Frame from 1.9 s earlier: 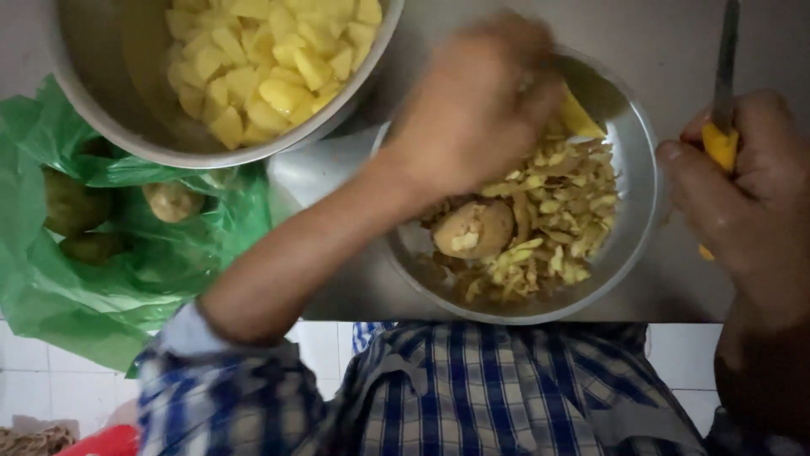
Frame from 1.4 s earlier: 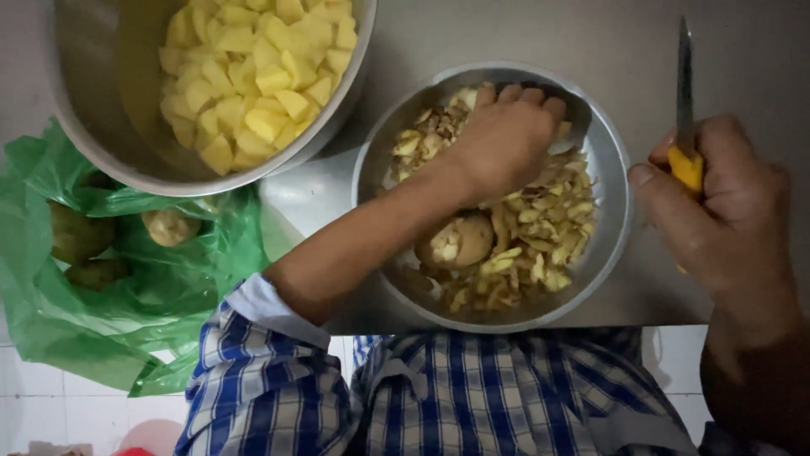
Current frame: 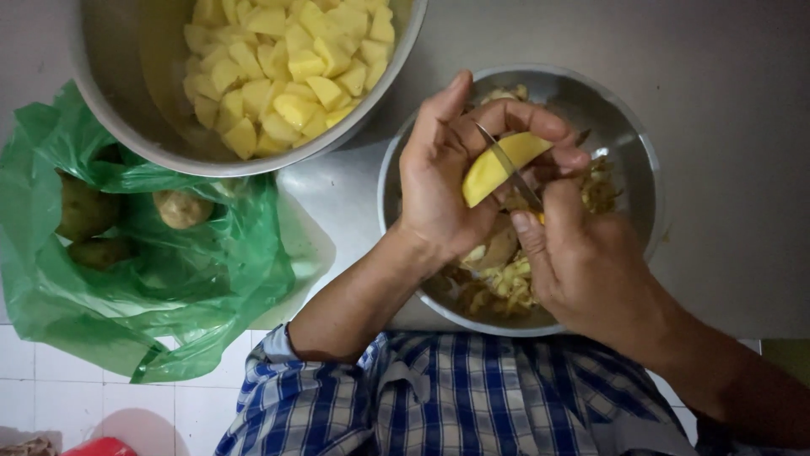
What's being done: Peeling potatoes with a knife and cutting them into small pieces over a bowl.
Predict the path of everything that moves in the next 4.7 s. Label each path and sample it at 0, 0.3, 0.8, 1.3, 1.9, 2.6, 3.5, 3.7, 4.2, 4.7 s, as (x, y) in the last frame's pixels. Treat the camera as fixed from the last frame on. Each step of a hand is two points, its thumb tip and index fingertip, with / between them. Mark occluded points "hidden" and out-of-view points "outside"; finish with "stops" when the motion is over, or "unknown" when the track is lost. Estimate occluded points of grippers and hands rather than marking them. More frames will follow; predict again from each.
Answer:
knife with yellow handle: (532, 200) (535, 205) (535, 217) (502, 185) (615, 118) (589, 130) (573, 120) (581, 105) (561, 107) (560, 157)
large potato half with skin: (496, 246) (496, 246) (496, 246) (496, 246) (496, 246) hidden (498, 144) (515, 131) (500, 135) (472, 149)
peeled potato wedge: (502, 166) (501, 173) (498, 184) (476, 156) hidden hidden hidden hidden hidden hidden
left hand: (465, 81)/(556, 133) (458, 83)/(552, 140) (445, 84)/(566, 166) (424, 91)/(499, 107) (282, 68)/(299, 71) (514, 244)/(505, 208) (508, 131)/(482, 122) (506, 111)/(503, 109) (508, 164)/(478, 104) (451, 97)/(472, 123)
right hand: (520, 226)/(540, 214) (527, 234)/(535, 217) (522, 246)/(543, 237) (515, 223)/(518, 205) (582, 134)/(594, 135) (565, 135)/(605, 137) (533, 157)/(549, 118) (534, 153)/(556, 109) (541, 168)/(530, 117) (540, 173)/(535, 131)

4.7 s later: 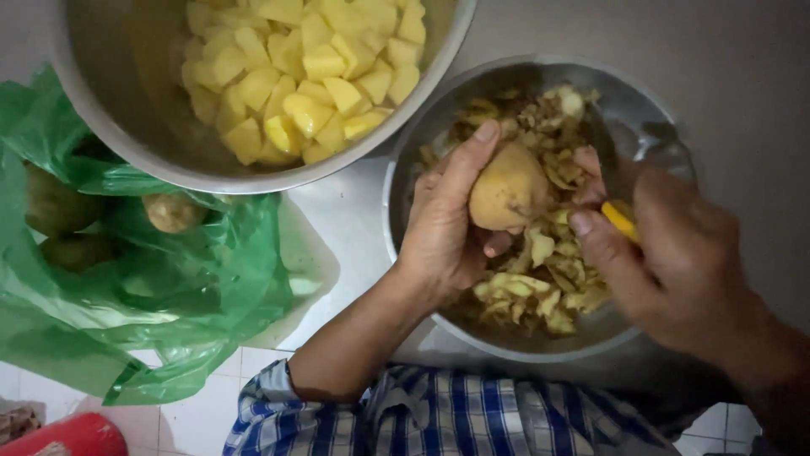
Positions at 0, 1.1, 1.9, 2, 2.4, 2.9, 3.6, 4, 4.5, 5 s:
knife with yellow handle: (611, 206) (559, 248) (554, 243) (555, 242) (576, 258) (569, 235) (543, 248) (554, 227) (558, 255) (564, 242)
large potato half with skin: (509, 187) (508, 205) (507, 203) (509, 204) (516, 212) (513, 211) (500, 214) (513, 210) (497, 204) (506, 216)
left hand: (491, 126)/(509, 152) (492, 148)/(510, 172) (469, 160)/(485, 173) (474, 162)/(489, 172) (506, 151)/(519, 194) (480, 165)/(495, 182) (488, 166)/(504, 175) (497, 167)/(495, 173) (466, 159)/(495, 161) (483, 165)/(514, 154)
right hand: (585, 222)/(584, 172) (552, 267)/(553, 188) (551, 264)/(554, 180) (557, 262)/(556, 174) (573, 278)/(557, 174) (572, 261)/(545, 177) (552, 271)/(541, 194) (556, 249)/(550, 180) (537, 272)/(540, 200) (551, 263)/(554, 185)

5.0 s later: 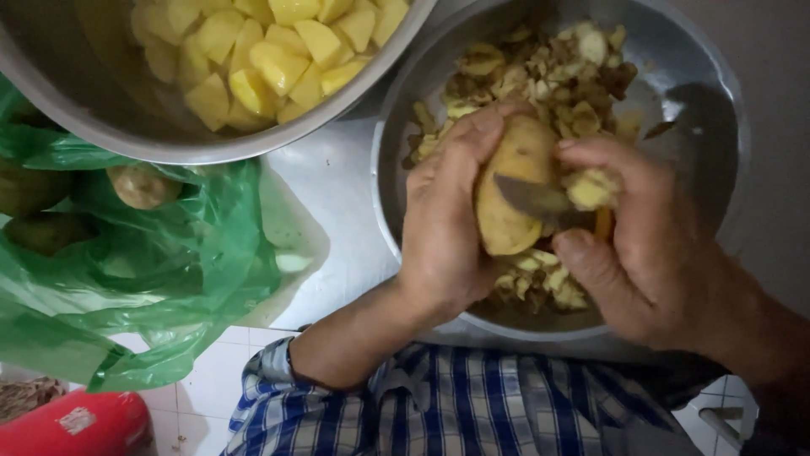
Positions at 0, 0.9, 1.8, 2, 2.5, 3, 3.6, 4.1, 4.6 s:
knife with yellow handle: (585, 215) (593, 204) (619, 189) (597, 240) (597, 225) (569, 255) (581, 244) (611, 206) (580, 244)
large potato half with skin: (516, 185) (521, 202) (527, 212) (514, 196) (523, 211) (515, 195) (516, 203) (511, 222) (518, 207)
left hand: (489, 124)/(526, 110) (494, 148)/(535, 125) (497, 152)/(541, 126) (488, 138)/(538, 120) (496, 152)/(542, 131) (480, 136)/(519, 129) (483, 146)/(522, 127) (498, 158)/(549, 141) (494, 151)/(533, 141)
right hand: (568, 240)/(574, 147) (576, 230)/(582, 175) (584, 217)/(598, 140) (574, 254)/(588, 163) (581, 254)/(582, 174) (540, 272)/(553, 187) (548, 266)/(559, 178) (584, 233)/(581, 152) (551, 263)/(554, 183)

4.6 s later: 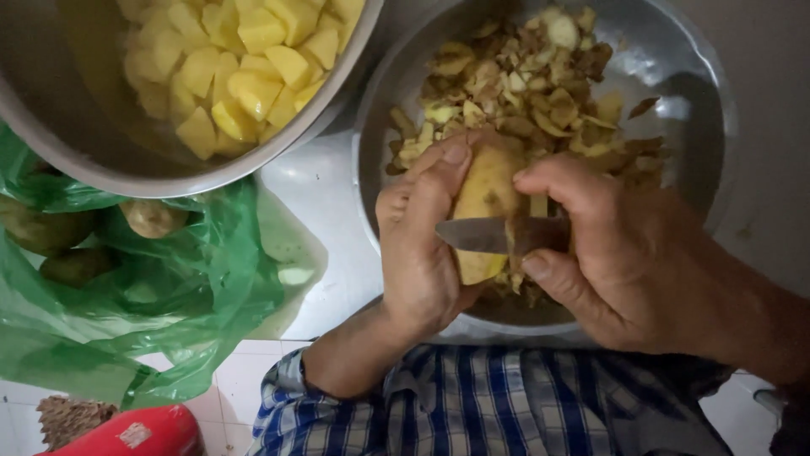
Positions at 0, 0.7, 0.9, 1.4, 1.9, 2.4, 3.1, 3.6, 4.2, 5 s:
knife with yellow handle: (561, 236) (573, 213) (583, 207) (570, 247) (579, 225) (577, 252) (583, 239) (585, 237) (599, 218) (565, 239)
large potato half with skin: (487, 206) (501, 227) (509, 217) (492, 200) (503, 222) (504, 218) (509, 228) (508, 244) (525, 249) (478, 157)
left hand: (456, 154)/(496, 139) (488, 169)/(519, 149) (495, 158)/(537, 133) (461, 134)/(489, 160) (476, 170)/(503, 164) (471, 164)/(501, 165) (480, 175)/(508, 173) (488, 190)/(512, 186) (523, 198)/(541, 189) (434, 105)/(483, 80)
right hand: (533, 258)/(529, 177) (547, 241)/(548, 182) (565, 229)/(564, 176) (543, 269)/(546, 173) (554, 254)/(553, 181) (545, 275)/(538, 159) (547, 262)/(541, 169) (554, 266)/(545, 183) (596, 206)/(561, 205) (539, 258)/(541, 179)

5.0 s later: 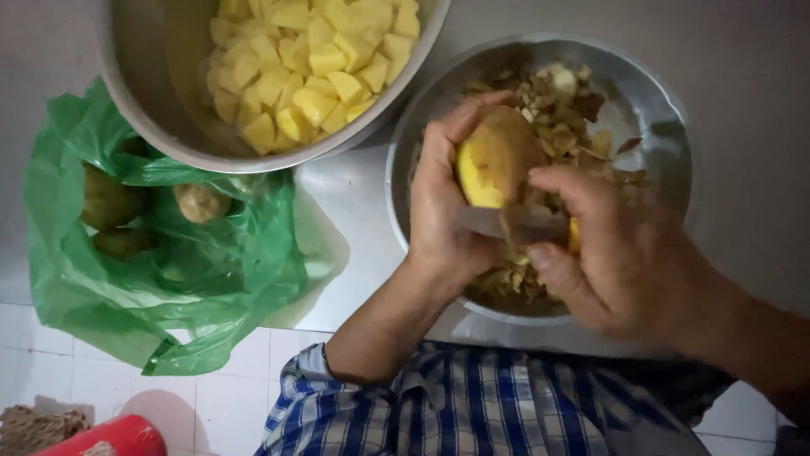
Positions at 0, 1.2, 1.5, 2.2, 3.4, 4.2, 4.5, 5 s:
large potato half with skin: (496, 158) (494, 171) (498, 180) (498, 174) (496, 181) (495, 197) (489, 190) (503, 199)
left hand: (466, 113)/(505, 100) (461, 144)/(502, 124) (479, 158)/(502, 134) (457, 145)/(503, 116) (459, 144)/(506, 122) (458, 150)/(519, 138) (450, 149)/(508, 133) (466, 161)/(516, 140)
right hand: (541, 245)/(546, 179) (534, 255)/(534, 186) (532, 246)/(534, 189) (532, 251)/(528, 178) (550, 255)/(548, 176) (550, 239)/(547, 191) (539, 259)/(534, 173) (545, 243)/(544, 178)

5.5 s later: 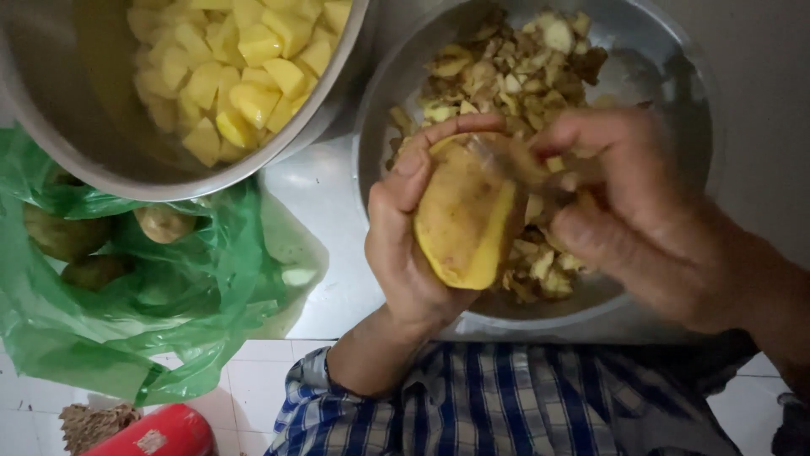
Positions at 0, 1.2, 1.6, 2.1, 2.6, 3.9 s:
knife with yellow handle: (566, 193) (574, 227) (565, 212) (598, 189) (563, 239) (561, 222)
large potato half with skin: (470, 209) (460, 197) (475, 209) (464, 205) (478, 219) (486, 234)
left hand: (413, 172)/(488, 136) (411, 148)/(469, 125) (420, 168)/(478, 141) (415, 156)/(469, 133) (426, 181)/(490, 151) (468, 189)/(512, 174)
right hand: (568, 221)/(548, 146) (549, 239)/(551, 148) (535, 239)/(530, 156) (575, 213)/(574, 133) (533, 262)/(532, 158) (540, 241)/(537, 183)

